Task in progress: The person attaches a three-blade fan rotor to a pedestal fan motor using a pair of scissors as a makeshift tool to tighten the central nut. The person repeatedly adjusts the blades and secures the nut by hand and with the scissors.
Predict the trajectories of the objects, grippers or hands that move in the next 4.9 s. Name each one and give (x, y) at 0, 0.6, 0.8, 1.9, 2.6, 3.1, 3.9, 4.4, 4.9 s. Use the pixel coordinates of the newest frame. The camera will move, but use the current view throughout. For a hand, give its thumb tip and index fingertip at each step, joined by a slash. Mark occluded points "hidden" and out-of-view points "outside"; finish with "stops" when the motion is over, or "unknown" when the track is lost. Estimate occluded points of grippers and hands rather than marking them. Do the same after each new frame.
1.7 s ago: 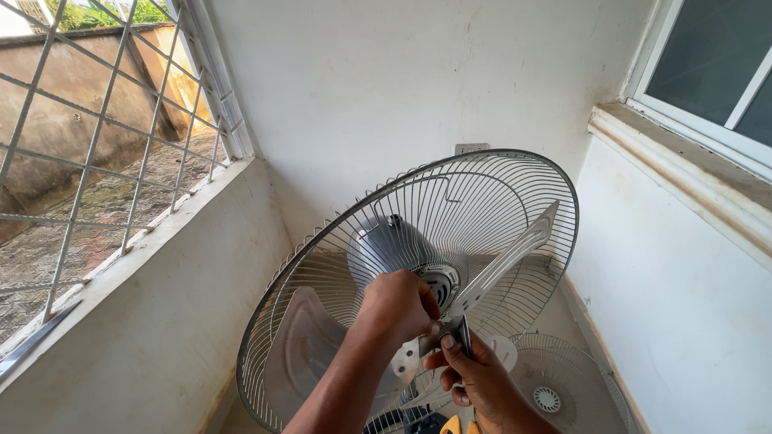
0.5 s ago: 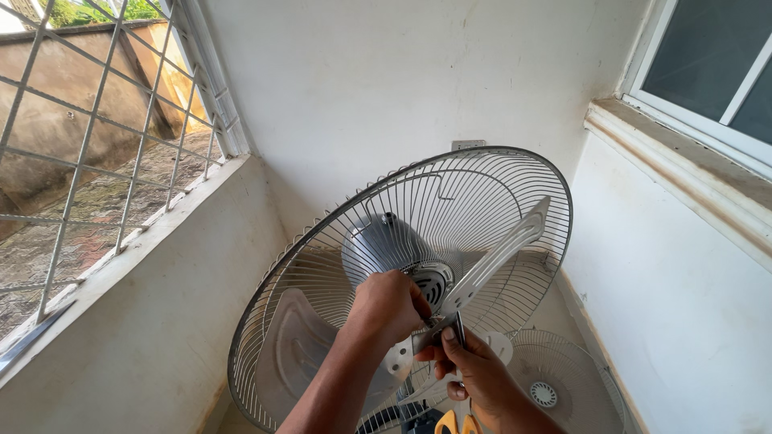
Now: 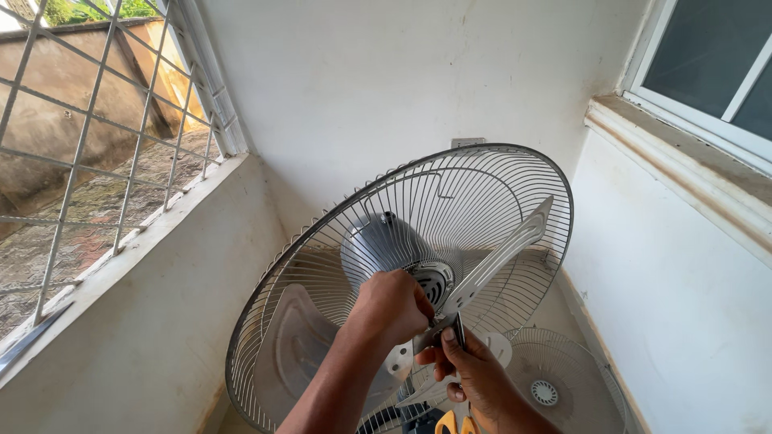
orange-handled scissors: (462, 388) (464, 386) (464, 386) (465, 386) (464, 386) (464, 387) (477, 398) (496, 426) outside
small metal screw: hidden hidden hidden hidden hidden hidden (437, 320) (479, 368) (512, 385)
left hand: (418, 323)/(432, 317) (419, 322)/(436, 312) (418, 321)/(435, 314) (423, 326)/(437, 313) (425, 325)/(438, 317) (429, 328)/(434, 315) (432, 322)/(433, 316) (476, 371)/(486, 372) (511, 382)/(517, 386)
right hand: (448, 325)/(433, 341) (447, 325)/(431, 339) (447, 325)/(431, 338) (448, 325)/(431, 338) (448, 325)/(432, 339) (447, 326)/(431, 338) (461, 333)/(455, 324) (511, 329)/(481, 352) (529, 350)/(514, 337)

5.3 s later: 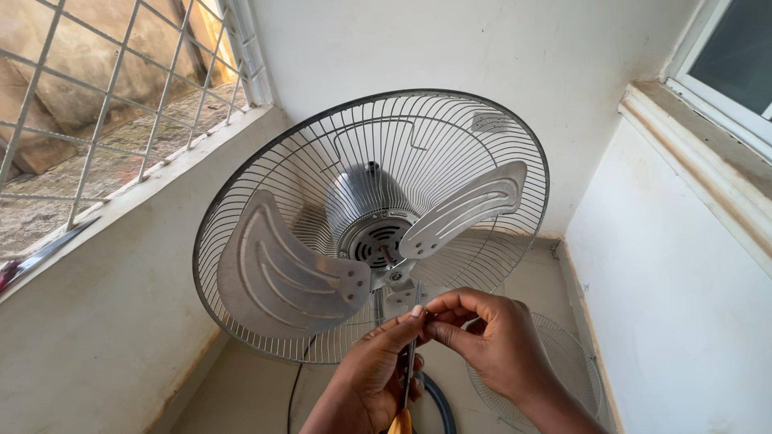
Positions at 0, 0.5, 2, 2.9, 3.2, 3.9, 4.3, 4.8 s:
orange-handled scissors: (407, 383) (361, 370) (399, 367) (392, 309) (407, 365) stops
small metal screw: (426, 313) (392, 259) (387, 264) (396, 272) (394, 267) (397, 264) (392, 268) (391, 268)
left hand: (417, 307)/(426, 324) (375, 344)/(360, 339) (397, 276)/(406, 295) (402, 281)/(414, 295) stops
right hand: (429, 326)/(424, 307) (393, 263)/(395, 256) (397, 264)/(388, 263) (402, 266)/(397, 264) (403, 267)/(404, 263) (402, 262)/(401, 262) (397, 269)/(394, 268) (395, 270)/(402, 261)

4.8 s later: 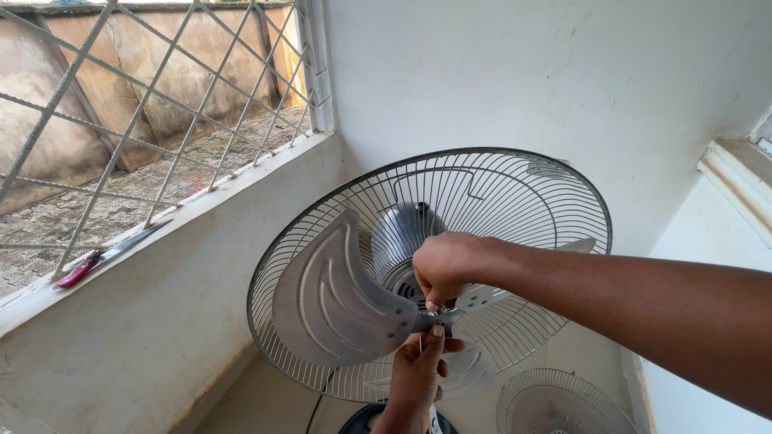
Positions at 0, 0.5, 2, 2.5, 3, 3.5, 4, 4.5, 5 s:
orange-handled scissors: (433, 417) (432, 418) (429, 412) (430, 409) (429, 407) (439, 398) (428, 420) outside outside
left hand: (440, 322)/(449, 343) (439, 323)/(449, 342) (441, 323)/(449, 339) (441, 321)/(451, 339) (438, 319)/(448, 337) (434, 309)/(443, 324) (437, 319)/(448, 330) (402, 351)/(398, 337) (405, 369)/(387, 351)
right hand: (436, 313)/(444, 305) (436, 314)/(441, 305) (428, 306)/(446, 306) (445, 308)/(441, 305) (439, 297)/(442, 297) (444, 308)/(438, 307) (446, 299)/(438, 297) (446, 327)/(441, 290) (498, 412)/(491, 399)

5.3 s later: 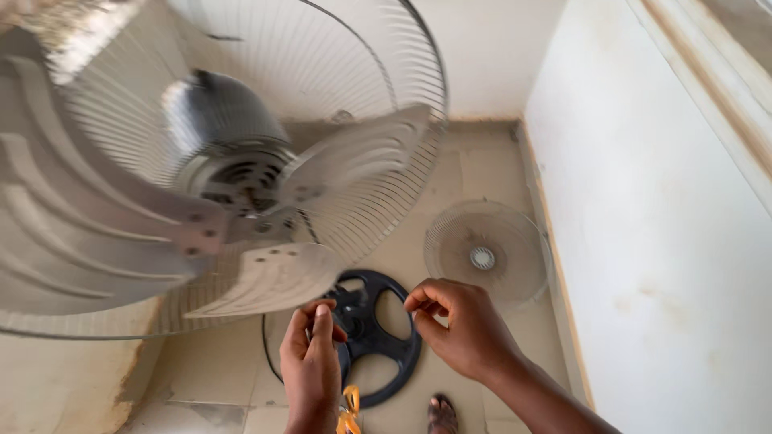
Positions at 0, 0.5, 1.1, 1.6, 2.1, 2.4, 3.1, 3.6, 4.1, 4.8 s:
three-blade metal fan rotor: (262, 228) (262, 228) (262, 228) (262, 228) (262, 228) (262, 228) (262, 228) (262, 228) (262, 228) (254, 242)
orange-handled scissors: (345, 404) (421, 389) (444, 386) (480, 428) (482, 391) (482, 403) (482, 372) (310, 420) (221, 411) (264, 373)
small metal screw: hidden hidden hidden hidden hidden hidden (533, 343) (398, 296) (117, 232) (199, 251)
left hand: (320, 306)/(331, 302) (430, 303)/(440, 307) (467, 319)/(472, 323) (527, 361)/(529, 368) (521, 361)/(520, 368) (511, 377)/(511, 384) (508, 319)/(511, 325) (309, 306)/(315, 299) (223, 304)/(207, 273) (231, 260)/(255, 263)
right hand: (418, 315)/(411, 306) (582, 361)/(579, 358) outside outside outside outside (537, 347)/(534, 341) (414, 301)/(405, 285) (117, 232)/(126, 217) (214, 246)/(201, 247)

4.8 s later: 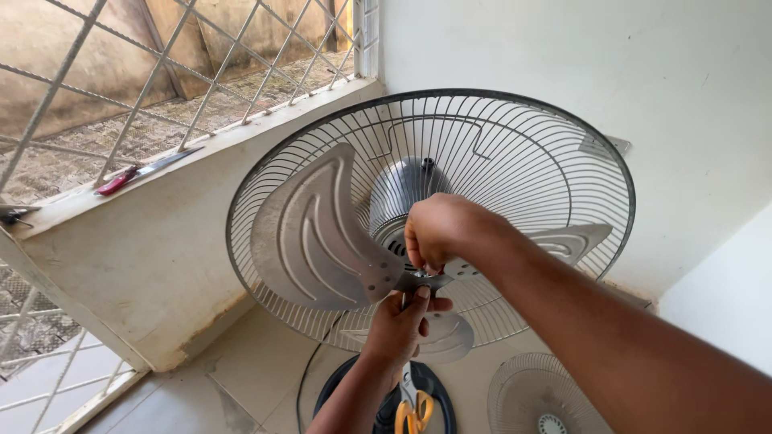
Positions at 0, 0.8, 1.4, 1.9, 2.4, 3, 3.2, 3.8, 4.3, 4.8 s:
orange-handled scissors: (408, 388) (387, 367) (386, 370) (388, 371) (412, 376) (404, 372) (400, 375) (399, 377) (400, 368) (399, 368)
small metal screw: (423, 271) (408, 275) (411, 269) (419, 269) stops
left hand: (428, 288)/(435, 298) (417, 289)/(423, 294) (418, 287)/(425, 295) (422, 290)/(432, 306) (414, 270)/(424, 291) stops
right hand: (436, 273)/(426, 269) (413, 279)/(410, 273) (414, 272)/(410, 269) (427, 273)/(418, 273) (422, 270)/(413, 268) (422, 279)/(418, 273) (428, 274)/(424, 268) (416, 268)/(431, 266) (412, 272)/(424, 265) (419, 271)/(422, 268)

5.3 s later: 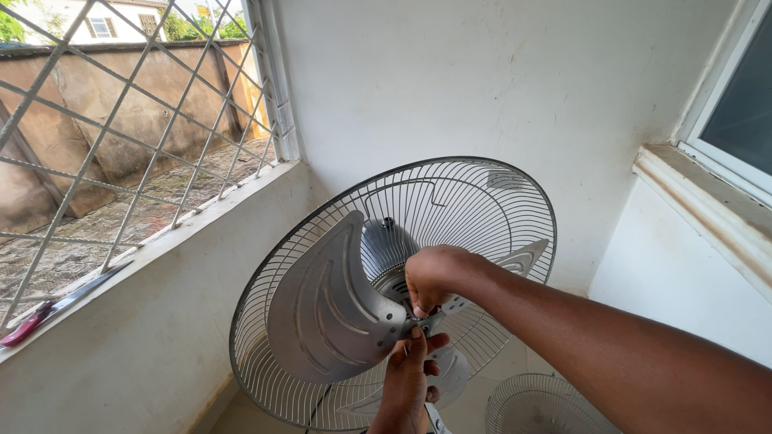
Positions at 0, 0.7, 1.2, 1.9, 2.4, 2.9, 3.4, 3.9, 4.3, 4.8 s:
three-blade metal fan rotor: (419, 323) (419, 325) (421, 324) (420, 326) (424, 325) (421, 326) (422, 328) (438, 360) (457, 393) (484, 417)
orange-handled scissors: (434, 418) (435, 422) (438, 425) (438, 429) (440, 430) (439, 430) (435, 433) outside outside outside
small metal screw: (420, 316) (418, 317) (422, 317) (426, 318) (425, 316) (421, 318) (436, 331) (454, 346) (478, 388) (508, 408)
left hand: (417, 323)/(431, 333) (417, 323)/(432, 335) (419, 324)/(432, 334) (417, 324)/(433, 340) (419, 325)/(436, 342) (417, 322)/(437, 342) (417, 320)/(441, 348) (434, 360)/(445, 365) (461, 398)/(463, 382) (477, 422)/(475, 383)
right hand: (423, 319)/(426, 312) (421, 318)/(435, 306) (424, 321)/(437, 317) (431, 322)/(430, 316) (430, 320)/(430, 312) (425, 321)/(429, 313) (417, 318)/(427, 322) (455, 354)/(463, 349) (489, 397)/(490, 397) (515, 415)/(516, 410)

